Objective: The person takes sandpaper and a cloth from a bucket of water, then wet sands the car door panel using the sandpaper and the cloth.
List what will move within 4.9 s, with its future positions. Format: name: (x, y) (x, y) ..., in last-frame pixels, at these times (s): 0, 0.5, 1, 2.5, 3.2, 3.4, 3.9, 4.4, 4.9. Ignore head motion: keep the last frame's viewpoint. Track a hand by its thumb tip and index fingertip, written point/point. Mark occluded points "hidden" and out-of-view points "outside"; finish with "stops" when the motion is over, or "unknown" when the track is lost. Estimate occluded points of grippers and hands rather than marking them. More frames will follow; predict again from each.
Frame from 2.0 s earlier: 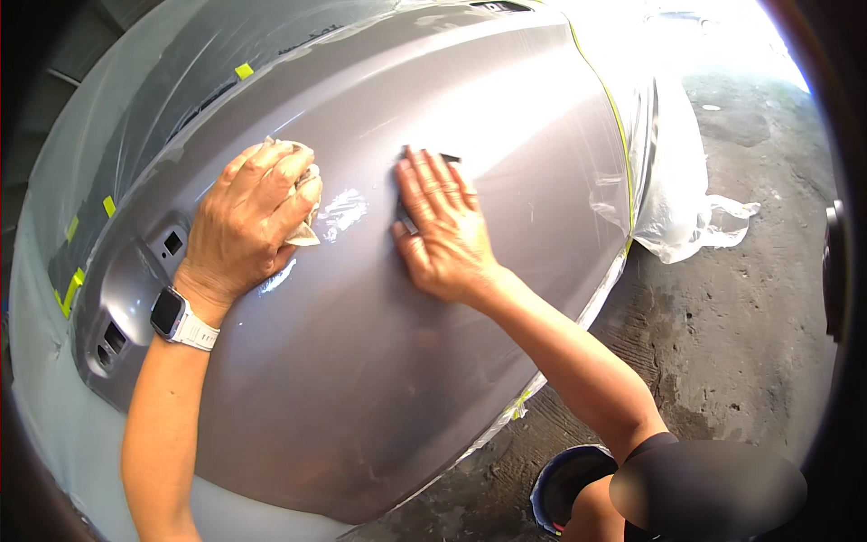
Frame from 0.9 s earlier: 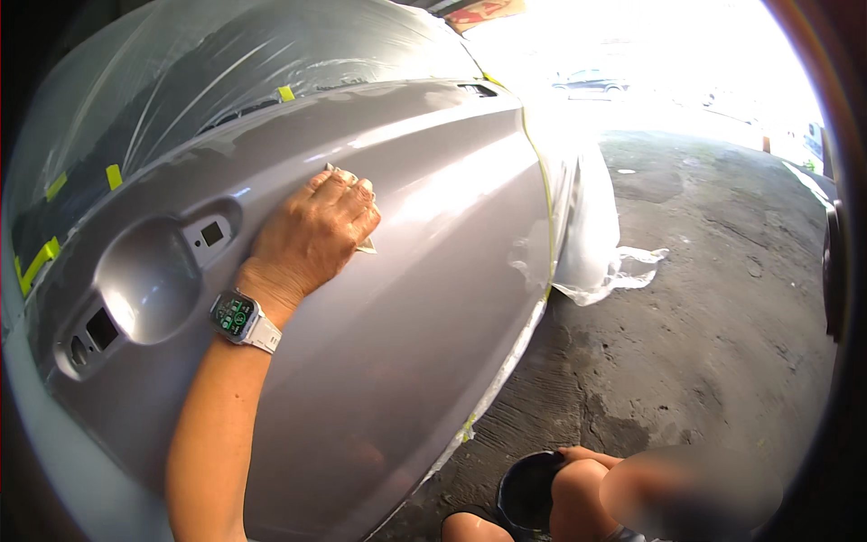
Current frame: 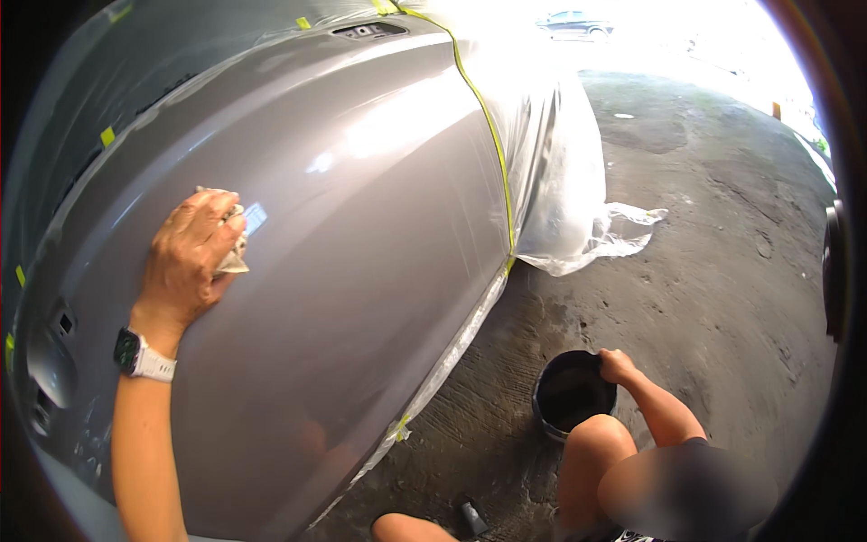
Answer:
crumpled beige cloth: (230, 237) (329, 178) (307, 202) (84, 393) (102, 407) (105, 404) (103, 405) (107, 398) (108, 396)
dark sandpaper piece: hidden hidden hidden (108, 348) (109, 259) (339, 80) (90, 298) stops
left hand: (230, 251)/(238, 220) (327, 195)/(341, 162) (306, 223)/(316, 191) (94, 382)/(78, 369) (111, 403)/(95, 386) (113, 402)/(97, 386) (113, 400)/(97, 384) (117, 398)/(99, 385) (121, 401)/(99, 385)
right hand: (602, 371)/(601, 363) (580, 400)/(578, 399) (571, 369)/(575, 373) (152, 383)/(100, 358) (139, 300)/(89, 271) (324, 106)/(315, 57) (127, 334)/(76, 304) (121, 307)/(77, 310) (106, 300)/(78, 304)

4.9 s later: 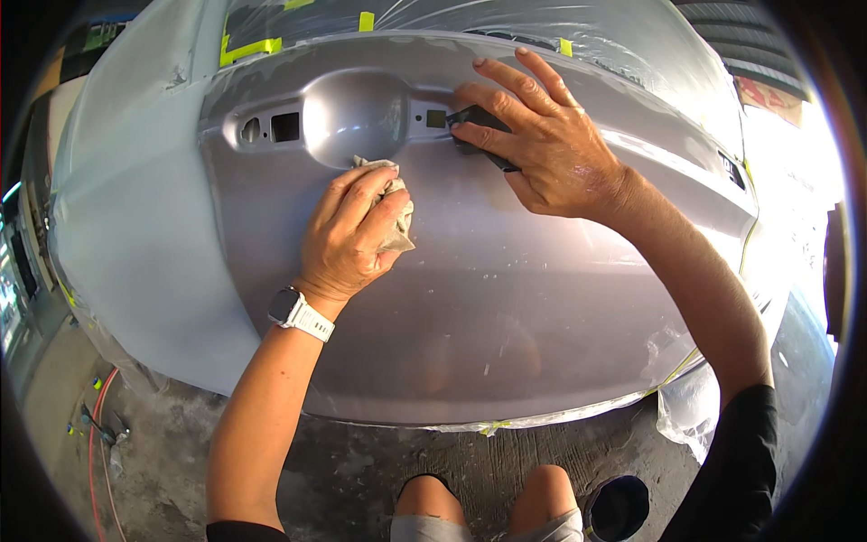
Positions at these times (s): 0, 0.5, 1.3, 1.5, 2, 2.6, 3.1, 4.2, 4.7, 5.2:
crumpled beige cloth: (390, 206) (391, 205) (396, 205) (394, 206) (393, 207) (393, 206) (391, 208) (398, 212) (479, 152) (374, 113)
dark sandpaper piece: (484, 137) (490, 135) (478, 138) (457, 137) (443, 122) (495, 143) (461, 152) (494, 210) (570, 285) (620, 319)
left hand: (391, 220)/(404, 193) (393, 224)/(405, 196) (397, 232)/(407, 202) (399, 228)/(408, 199) (396, 226)/(406, 198) (394, 224)/(404, 198) (392, 223)/(405, 196) (398, 234)/(411, 204) (468, 158)/(491, 126) (385, 116)/(397, 81)
right hand: (508, 158)/(473, 126) (506, 155)/(474, 124) (484, 178)/(450, 126) (460, 183)/(427, 128) (459, 171)/(426, 114) (495, 181)/(467, 129) (474, 194)/(445, 149) (524, 250)/(486, 192) (570, 329)/(557, 278) (615, 349)/(614, 307)

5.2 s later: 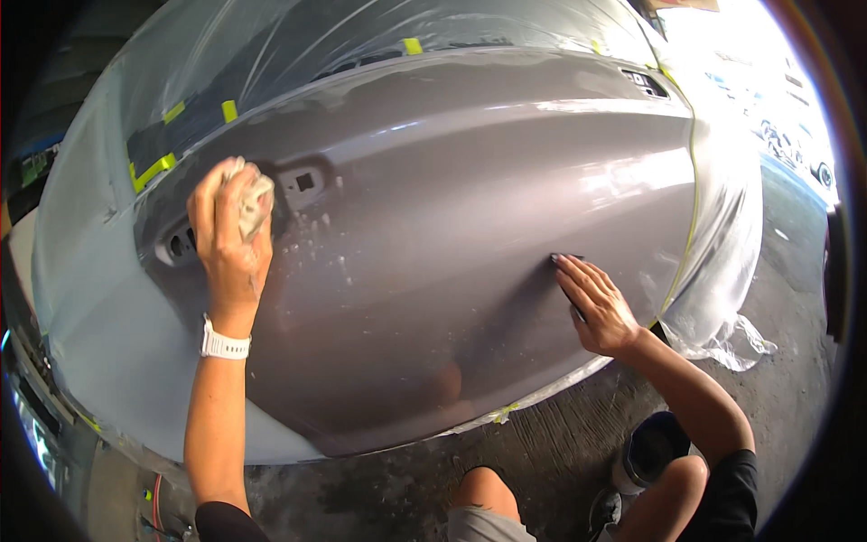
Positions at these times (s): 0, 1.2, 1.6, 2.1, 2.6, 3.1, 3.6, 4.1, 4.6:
crumpled beige cloth: (253, 201) (566, 67) (574, 72) (629, 95) (604, 178) (611, 180) stops
dark sandpaper piece: (570, 280) (608, 140) (522, 192) (637, 193) (656, 247) (579, 281) (550, 312) (556, 312) (558, 320)
left hand: (265, 197)/(258, 167) (567, 77)/(585, 62) (575, 80)/(588, 70) (621, 96)/(634, 92) (601, 178)/(618, 174) (609, 178)/(628, 173) stops
right hand: (577, 309)/(559, 272) (599, 161)/(611, 124) (529, 229)/(532, 174) (614, 199)/(635, 171) (636, 241)/(658, 232) (559, 294)/(587, 266) (533, 326)/(562, 291) (537, 332)/(563, 291) (539, 338)/(566, 297)

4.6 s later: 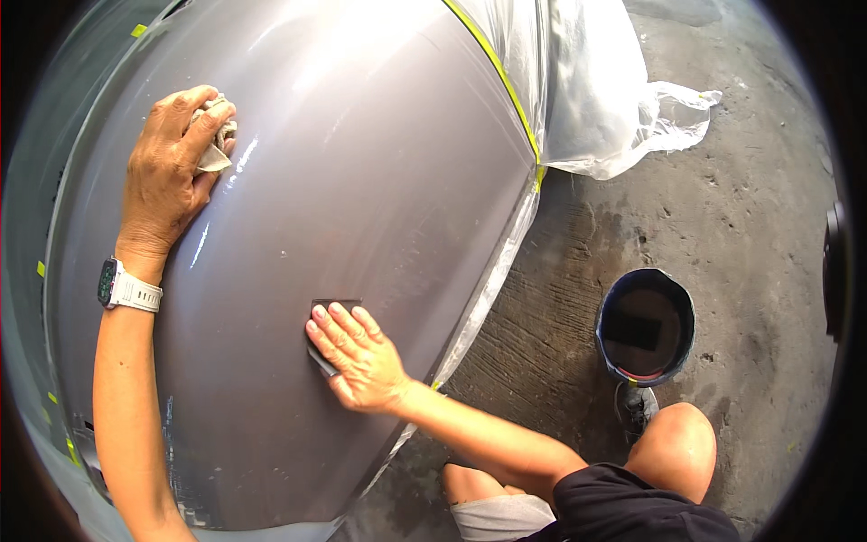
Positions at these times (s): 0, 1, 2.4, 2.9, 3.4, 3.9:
dark sandpaper piece: (335, 333) (276, 349) (393, 130) (375, 301) (371, 384) (428, 313)
left hand: (220, 137)/(228, 105) (218, 135)/(225, 101) (215, 133)/(221, 103) (216, 130)/(225, 99) (211, 127)/(223, 96) (204, 128)/(216, 94)
right hand: (336, 365)/(314, 309) (291, 375)/(246, 324) (368, 175)/(385, 120) (365, 320)/(378, 269) (349, 402)/(361, 356) (407, 324)/(438, 285)

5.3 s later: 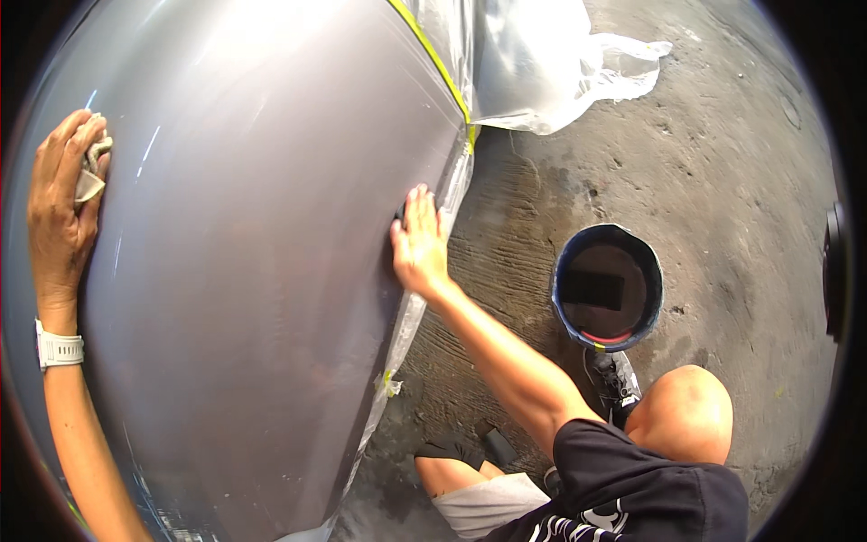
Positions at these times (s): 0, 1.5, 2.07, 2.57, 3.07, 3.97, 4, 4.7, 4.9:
crumpled beige cloth: (93, 160) (94, 163) (92, 159) (103, 163) (87, 222) (83, 218) stops
dark sandpaper piece: (410, 217) (369, 231) (301, 287) (255, 369) (229, 304) (323, 296) (332, 262) (386, 239) (408, 201)
left hand: (92, 156)/(97, 119) (94, 154)/(98, 114) (94, 155)/(96, 122) (96, 167)/(101, 124) (85, 229)/(90, 172) (82, 220)/(89, 168) (83, 221)/(88, 169) (75, 227)/(83, 173) (72, 229)/(80, 175)
right hand: (392, 235)/(412, 197) (349, 253)/(374, 205) (302, 327)/(285, 271) (257, 396)/(221, 340) (232, 346)/(209, 271) (317, 357)/(306, 309) (321, 310)/(325, 258) (361, 249)/(394, 213) (391, 212)/(417, 182)

